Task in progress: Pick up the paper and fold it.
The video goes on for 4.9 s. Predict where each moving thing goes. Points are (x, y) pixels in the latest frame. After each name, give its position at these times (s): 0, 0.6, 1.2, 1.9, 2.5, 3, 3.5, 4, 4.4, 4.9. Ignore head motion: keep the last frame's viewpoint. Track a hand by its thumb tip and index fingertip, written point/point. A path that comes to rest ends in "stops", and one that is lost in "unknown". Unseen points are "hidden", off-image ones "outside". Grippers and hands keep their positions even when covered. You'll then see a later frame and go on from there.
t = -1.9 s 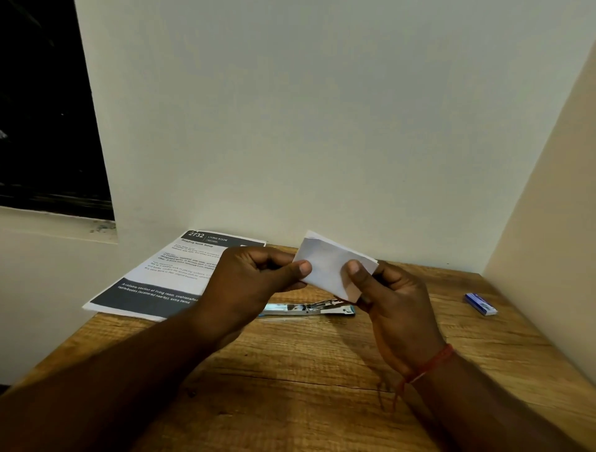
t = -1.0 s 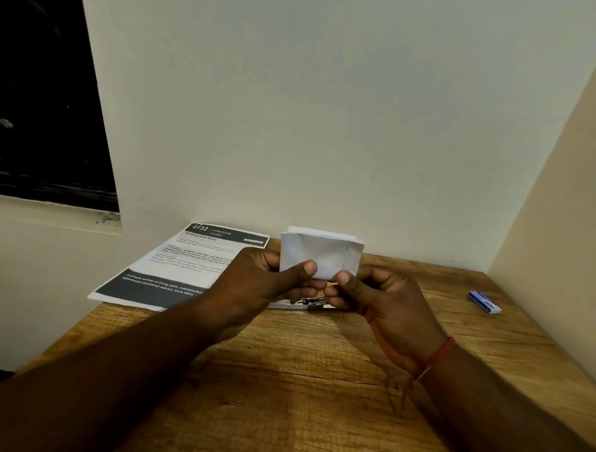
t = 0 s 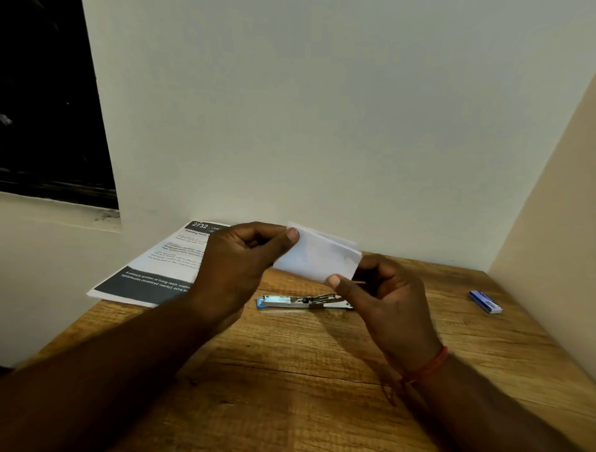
folded white paper: (319, 254) (318, 278) (316, 306) (308, 297) (322, 290) (327, 288) (324, 303) (337, 380) stops
left hand: (291, 236)/(291, 234) (319, 261)/(314, 245) (327, 279)/(342, 276) (328, 277)/(324, 277) (320, 266)/(318, 264) (312, 260)/(313, 256) (323, 276)/(320, 274) (313, 330)/(302, 337) (314, 342)/(314, 336) (317, 347)/(310, 342)
right hand: (334, 280)/(341, 268) (337, 276)/(336, 276) (351, 275)/(332, 258) (342, 281)/(332, 275) (350, 271)/(351, 270) (353, 265)/(353, 264) (337, 279)/(337, 279) (329, 339)/(333, 340) (325, 345)/(335, 340) (339, 341)/(339, 342)

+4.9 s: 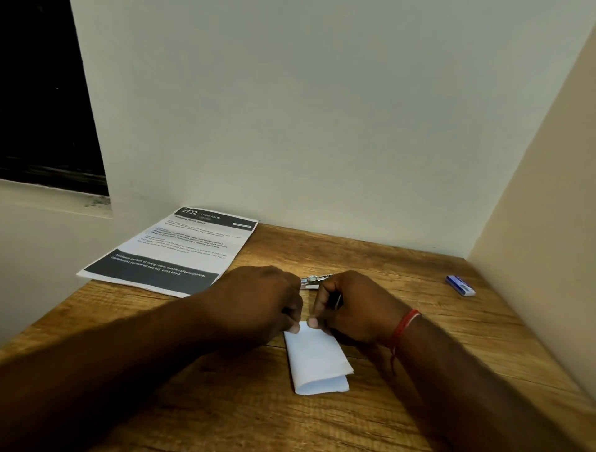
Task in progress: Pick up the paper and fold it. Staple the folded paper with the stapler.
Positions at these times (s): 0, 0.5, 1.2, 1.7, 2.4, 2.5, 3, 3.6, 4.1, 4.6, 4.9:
small blue and silver stapler: (312, 281) (312, 281) (312, 281) (312, 281) (312, 281) (312, 281) (297, 282) (314, 276) (311, 275) (311, 277) (311, 280)
left hand: (297, 324)/(291, 320) (301, 366)/(291, 323) (302, 390)/(294, 326) (303, 389)/(276, 332) (268, 295)/(267, 261) (262, 298)/(262, 270) (270, 266)/(266, 259) (301, 272)/(296, 259) (311, 272)/(310, 263) (313, 279)/(310, 269) (308, 284)/(309, 275)
right hand: (319, 319)/(319, 320) (301, 348)/(305, 319) (335, 390)/(310, 320) (343, 390)/(316, 321) (334, 282)/(348, 265) (331, 286)/(343, 267) (333, 284)/(335, 282) (318, 272)/(321, 264) (316, 267)/(318, 263) (312, 272)/(315, 273) (311, 278)/(314, 276)

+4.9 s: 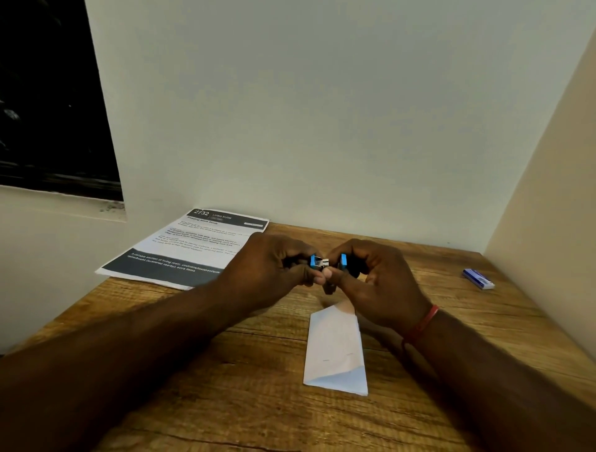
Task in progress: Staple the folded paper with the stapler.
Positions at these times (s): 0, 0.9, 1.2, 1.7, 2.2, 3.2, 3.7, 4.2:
folded white paper: (335, 348) (335, 348) (335, 350) (319, 283) (295, 350) (302, 303) (297, 283) (304, 251)
small blue and silver stapler: (328, 267) (328, 243) (362, 250) (370, 252) (352, 262) (355, 265) (352, 267) (366, 252)
left hand: (323, 276)/(323, 267) (336, 254)/(324, 245) (338, 386)/(343, 311) (321, 280)/(311, 246) (314, 265)/(312, 276) (318, 271)/(313, 282) (312, 258)/(306, 264) (320, 270)/(310, 246)
right hand: (326, 270)/(329, 268) (329, 255)/(328, 242) (362, 242)/(358, 237) (356, 231)/(344, 240) (325, 267)/(330, 249) (325, 272)/(328, 252) (320, 287)/(325, 252) (332, 267)/(340, 240)

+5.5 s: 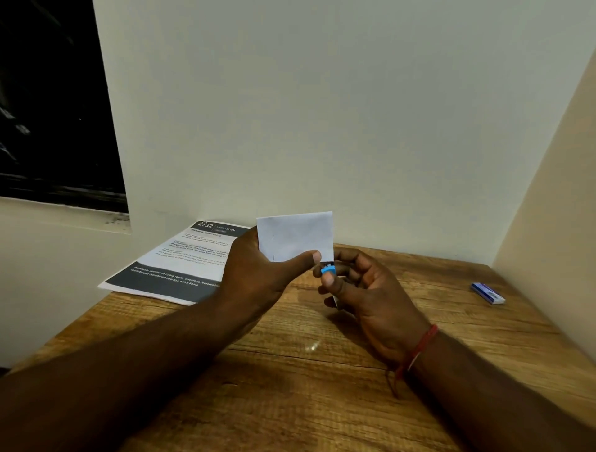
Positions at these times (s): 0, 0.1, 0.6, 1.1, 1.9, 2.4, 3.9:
folded white paper: (296, 237) (296, 237) (301, 243) (304, 245) (323, 238) (328, 238) (322, 246)
small blue and silver stapler: (330, 279) (328, 279) (333, 277) (336, 278) (359, 269) (343, 277) (339, 301)
left hand: (316, 256)/(296, 230) (316, 254)/(294, 229) (321, 259)/(300, 232) (326, 264)/(306, 245) (314, 258)/(305, 236) (311, 255)/(304, 240) (306, 258)/(294, 229)
right hand: (327, 277)/(325, 255) (325, 278)/(323, 256) (332, 274)/(331, 254) (333, 274)/(333, 257) (351, 258)/(352, 248) (339, 270)/(339, 250) (317, 317)/(330, 296)

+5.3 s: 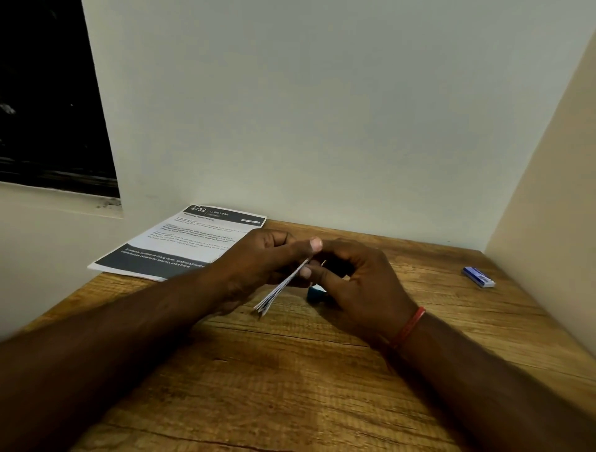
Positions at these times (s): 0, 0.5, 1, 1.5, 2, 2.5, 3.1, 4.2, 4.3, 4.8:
folded white paper: (284, 284) (287, 276) (309, 290) (320, 281) (324, 264) (312, 249) (302, 247) (300, 218) (301, 217) (316, 222)
small blue and silver stapler: (318, 294) (318, 294) (318, 294) (318, 294) (318, 294) (318, 294) (318, 294) (315, 290) (315, 289) (305, 268)
left hand: (320, 242)/(304, 266) (310, 223)/(334, 250) (310, 242)/(316, 262) (311, 258)/(310, 265) (308, 254)/(310, 258) (300, 232)/(300, 240) (311, 264)/(301, 232) (289, 244)/(283, 226) (289, 243)/(283, 224) (302, 250)/(296, 225)
right hand: (308, 267)/(303, 252) (316, 255)/(315, 247) (319, 251)/(322, 260) (331, 242)/(332, 252) (347, 234)/(341, 239) (340, 255)/(339, 249) (328, 254)/(334, 234) (308, 302)/(316, 276) (309, 298)/(314, 285) (310, 263)/(311, 246)

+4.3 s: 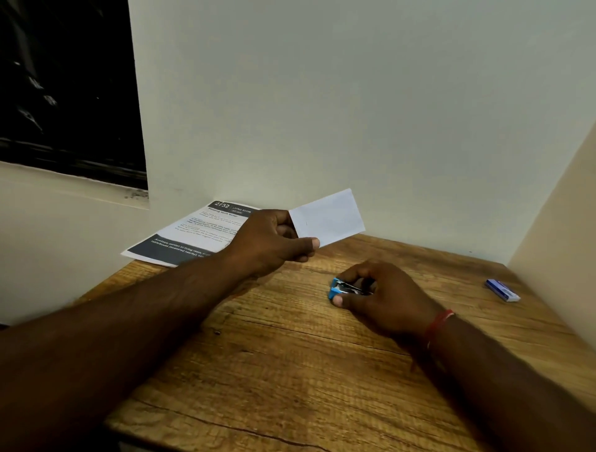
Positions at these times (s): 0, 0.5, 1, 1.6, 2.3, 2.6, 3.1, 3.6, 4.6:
folded white paper: (327, 218) (342, 224) (349, 224) (349, 228) (357, 225) (353, 220) (359, 221) (366, 226) (351, 227)
small blue and silver stapler: (347, 290) (344, 269) (346, 263) (349, 263) (359, 262) (354, 262) (341, 269) (338, 267) (331, 273)
left hand: (314, 244)/(308, 224) (328, 251)/(322, 226) (334, 251)/(326, 224) (334, 254)/(328, 231) (329, 244)/(324, 235) (327, 239)/(320, 235) (329, 236)/(325, 230) (333, 239)/(326, 238) (328, 236)/(324, 235)
right hand: (331, 299)/(336, 287) (335, 264)/(336, 248) (342, 261)/(342, 244) (346, 258)/(345, 244) (352, 251)/(354, 244) (357, 252)/(350, 243) (345, 261)/(340, 244) (343, 262)/(341, 242) (332, 269)/(330, 258)

